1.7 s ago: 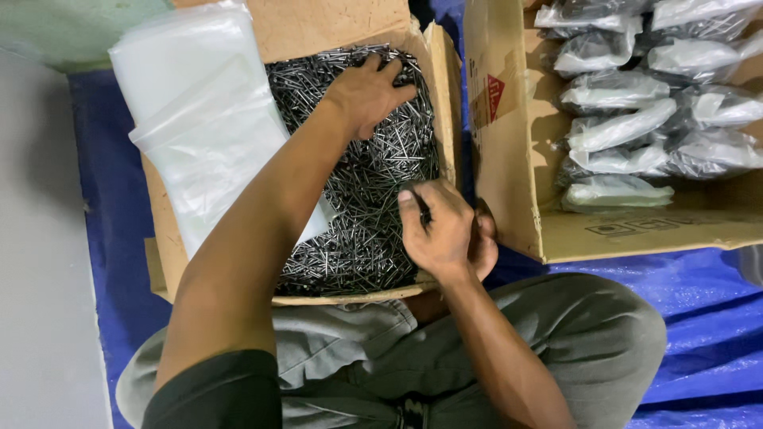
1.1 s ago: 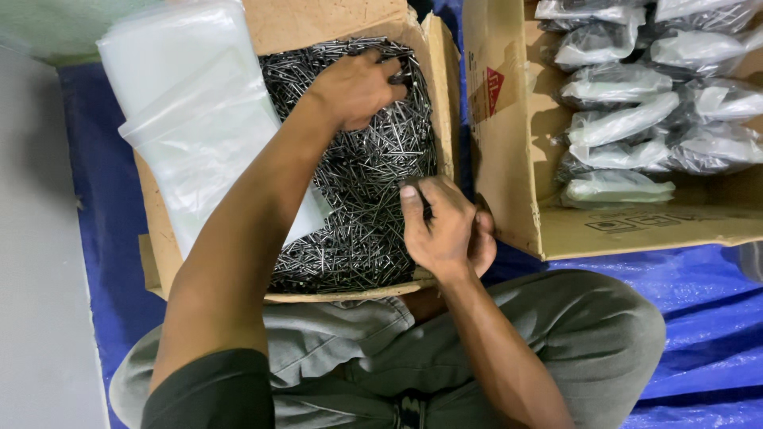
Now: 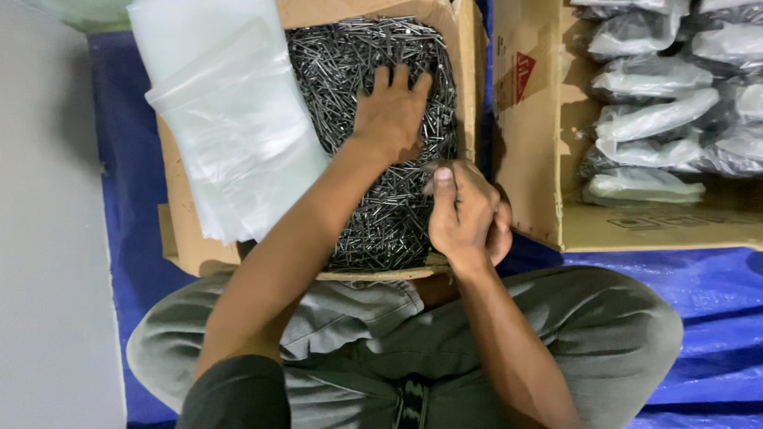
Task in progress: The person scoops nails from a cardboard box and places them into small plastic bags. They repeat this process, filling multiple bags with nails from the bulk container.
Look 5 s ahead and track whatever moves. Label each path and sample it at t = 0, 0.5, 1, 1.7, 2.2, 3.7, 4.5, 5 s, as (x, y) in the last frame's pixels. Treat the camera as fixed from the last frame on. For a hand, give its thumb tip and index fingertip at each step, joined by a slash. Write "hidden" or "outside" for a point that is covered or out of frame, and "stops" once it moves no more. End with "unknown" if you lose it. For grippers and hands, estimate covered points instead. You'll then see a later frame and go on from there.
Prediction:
left hand: (412, 151)/(424, 87) (429, 159)/(433, 92) (439, 156)/(432, 89) (417, 142)/(429, 96) (397, 125)/(416, 113) (456, 157)/(443, 100) (443, 130)/(432, 97) (452, 124)/(421, 84)
right hand: (445, 172)/(423, 167) (437, 176)/(432, 195) (432, 177)/(425, 171) (434, 177)/(432, 185) (433, 177)/(428, 176) (459, 176)/(433, 188) (452, 173)/(441, 196) (446, 179)/(444, 183)

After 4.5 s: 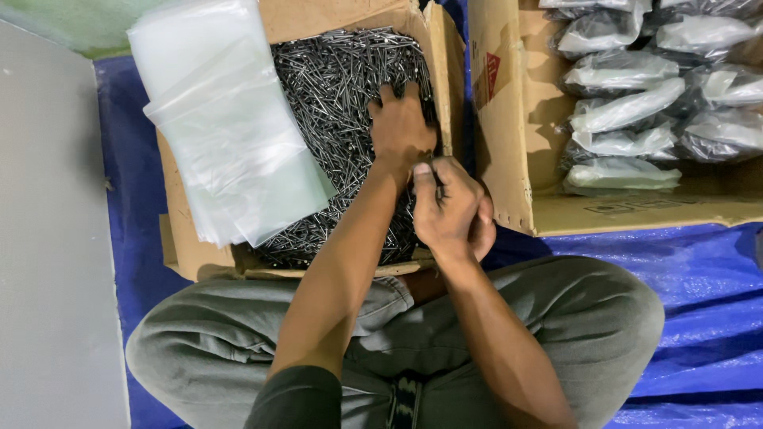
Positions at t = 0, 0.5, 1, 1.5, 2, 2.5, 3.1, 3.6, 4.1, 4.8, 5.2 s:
left hand: (425, 129)/(414, 99) (432, 122)/(400, 86) (420, 125)/(397, 64) (421, 118)/(405, 88) (418, 112)/(408, 100) (417, 127)/(412, 107) (412, 139)/(407, 119) (369, 210)/(363, 189) (410, 187)/(415, 142) (386, 220)/(382, 188) (285, 247)/(281, 203)
right hand: (426, 163)/(418, 186) (421, 169)/(421, 174) (426, 169)/(424, 173) (429, 163)/(423, 176) (426, 165)/(418, 174) (422, 164)/(416, 177) (425, 166)/(419, 179) (428, 167)/(414, 174) (446, 168)/(418, 172) (445, 168)/(418, 175) (388, 178)/(386, 168)

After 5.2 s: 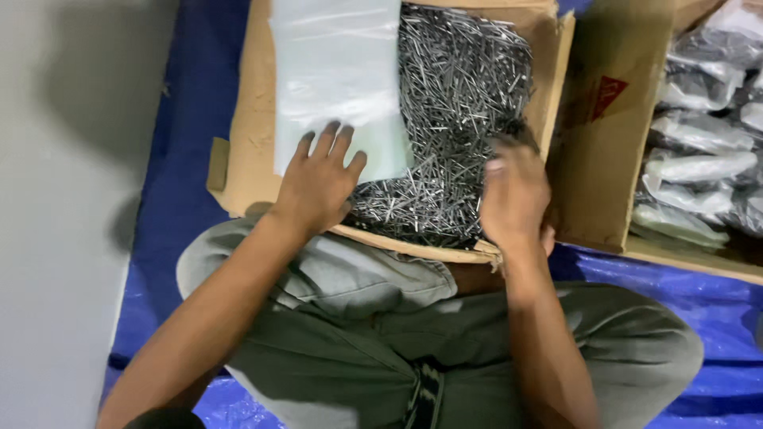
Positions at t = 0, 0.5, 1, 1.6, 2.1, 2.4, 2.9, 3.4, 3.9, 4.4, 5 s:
clear plastic bag: hidden (321, 94) (392, 148) (438, 135) (406, 125) (437, 181) (435, 177) (435, 165) (431, 203) (440, 180) (443, 192)
left hand: (347, 203)/(359, 158) (319, 165)/(320, 165) (421, 212)/(416, 204) (388, 196)/(400, 182) (393, 192)/(390, 174) (407, 217)/(411, 203) (419, 214)/(416, 212) (399, 198)/(412, 196) (411, 202)/(415, 199) (423, 221)/(408, 197) (414, 198)/(416, 186)
right hand: (494, 157)/(488, 147) (406, 227)/(407, 204) (454, 186)/(454, 202) (449, 201)/(468, 223) (463, 204)/(460, 186) (461, 232)/(459, 217) (479, 194)/(500, 200) (496, 207)/(491, 208) (493, 210)/(478, 210) (484, 209)/(509, 207) (476, 200)/(485, 191)

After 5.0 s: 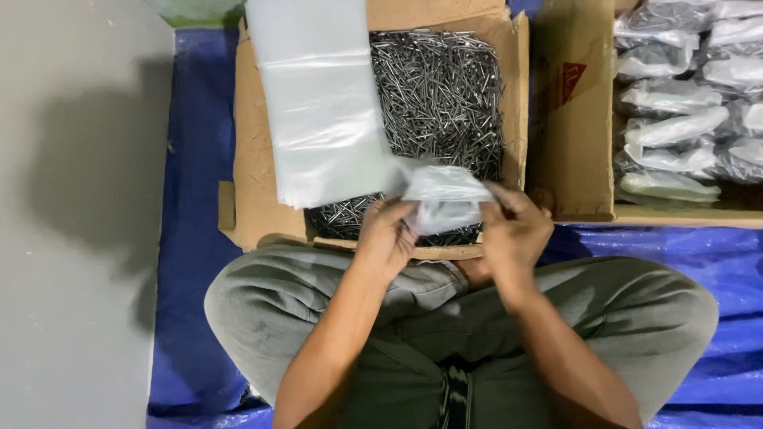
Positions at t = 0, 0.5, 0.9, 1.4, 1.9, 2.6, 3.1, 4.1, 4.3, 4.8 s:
clear plastic bag: (445, 194) (457, 195) (452, 175) (442, 198) (441, 217) (454, 204) (444, 223) (455, 190) (456, 188) (455, 164)
left hand: (418, 203)/(418, 192) (445, 230)/(424, 220) (405, 198)/(419, 209) (406, 221)/(409, 203) (437, 228)/(423, 218) (410, 209)/(406, 225) (417, 205)/(404, 217) (410, 194)/(414, 197) (403, 191)/(412, 176) (422, 176)/(425, 157)
right hand: (476, 197)/(483, 187) (464, 230)/(481, 206) (477, 205)/(496, 209) (481, 217)/(480, 205) (461, 236)/(472, 219) (521, 198)/(520, 222) (481, 210)/(473, 202) (518, 178)/(513, 206) (472, 209)/(499, 201) (438, 220)/(444, 205)

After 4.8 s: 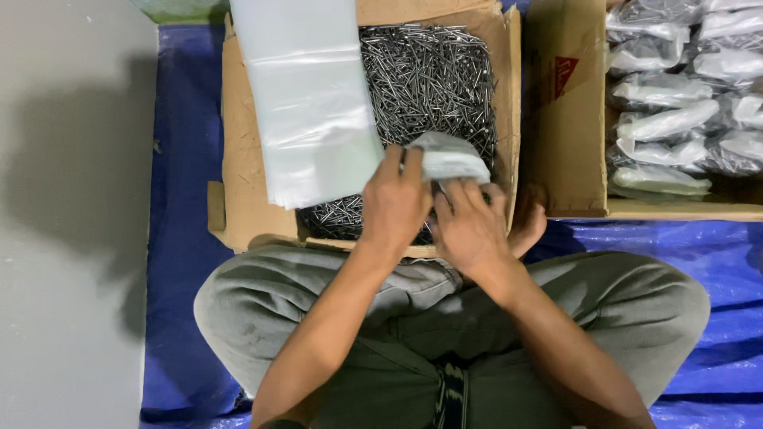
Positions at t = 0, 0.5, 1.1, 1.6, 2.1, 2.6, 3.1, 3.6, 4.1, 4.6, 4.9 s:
clear plastic bag: (448, 161) (460, 163) (445, 155) (462, 105) (458, 115) (459, 132) stops
small bunch of steel nails: hidden hidden hidden hidden hidden hidden hidden (448, 190) (444, 185) (444, 182) (442, 174)
left hand: (416, 173)/(418, 154) (432, 190)/(429, 181) (404, 165)/(398, 150) (430, 114)/(424, 102) (426, 147)/(424, 136) (401, 201)/(430, 173) (410, 184)/(413, 171) (433, 197)/(443, 185) (434, 193)/(442, 186) (429, 192)/(433, 183) (418, 180)/(425, 171)
right hand: (432, 217)/(438, 202) (444, 181)/(450, 173) (425, 206)/(423, 173) (460, 144)/(453, 133) (461, 140)/(456, 141) (450, 204)/(452, 188) (428, 201)/(435, 195) (459, 188)/(456, 187) (454, 182)/(455, 185) (465, 179)/(464, 177) (470, 189)/(469, 180)

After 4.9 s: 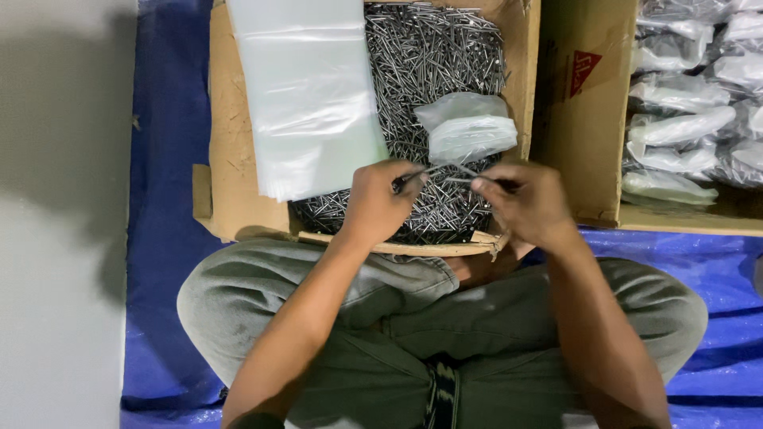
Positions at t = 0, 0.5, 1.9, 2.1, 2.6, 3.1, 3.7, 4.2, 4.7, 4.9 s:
clear plastic bag: (467, 129) (470, 133) (484, 111) (489, 110) (487, 106) (470, 124) stops
left hand: (423, 180)/(430, 171) (446, 137)/(441, 120) (444, 102)/(445, 76) (439, 103)/(444, 86) (437, 104)/(454, 77) (420, 202)/(423, 165) (411, 206)/(430, 192) (434, 191)/(443, 182) (439, 189)/(449, 169) (440, 193)/(447, 178)
right hand: (477, 193)/(476, 183) (491, 146)/(498, 147) (477, 142)/(491, 134) (461, 162)/(469, 121) (464, 156)/(463, 121) (486, 151)/(490, 131) (473, 180)/(465, 168) (461, 188)/(456, 183) (461, 188)/(455, 183) (457, 194)/(451, 187)

